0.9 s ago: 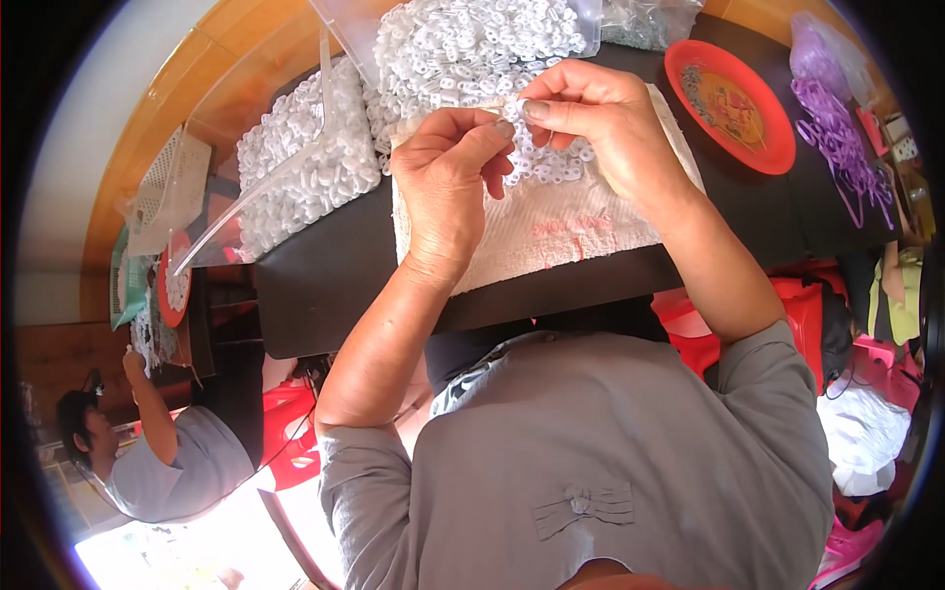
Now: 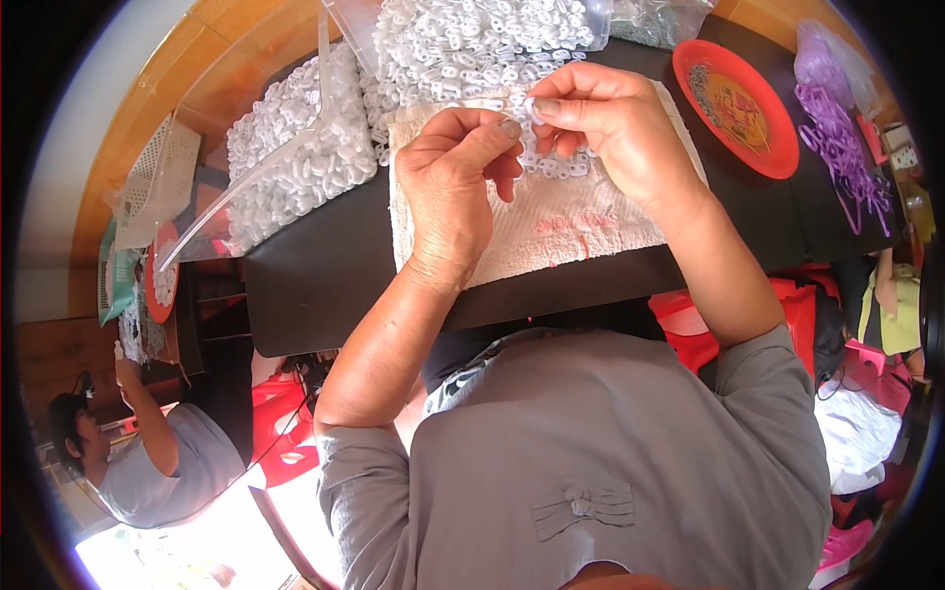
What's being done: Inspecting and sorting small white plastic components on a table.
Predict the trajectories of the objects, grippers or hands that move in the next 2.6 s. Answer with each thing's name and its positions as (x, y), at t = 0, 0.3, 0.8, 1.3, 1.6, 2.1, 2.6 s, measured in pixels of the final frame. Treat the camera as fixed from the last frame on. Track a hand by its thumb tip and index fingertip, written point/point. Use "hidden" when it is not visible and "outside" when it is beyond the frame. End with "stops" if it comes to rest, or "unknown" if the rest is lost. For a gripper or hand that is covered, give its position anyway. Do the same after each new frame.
small white plastic clip: (524, 108) (520, 110) (522, 112) (514, 119) (517, 104) (514, 110) (502, 147)
left hand: (506, 125)/(505, 128) (507, 125)/(505, 129) (513, 121)/(513, 127) (508, 127)/(505, 131) (513, 122)/(510, 125) (505, 122)/(505, 129) (437, 95)/(462, 110)
right hand: (543, 104)/(531, 107) (537, 109)/(529, 111) (539, 111)/(531, 111) (529, 123)/(526, 128) (535, 113)/(531, 118) (525, 118)/(525, 127) (512, 143)/(516, 153)

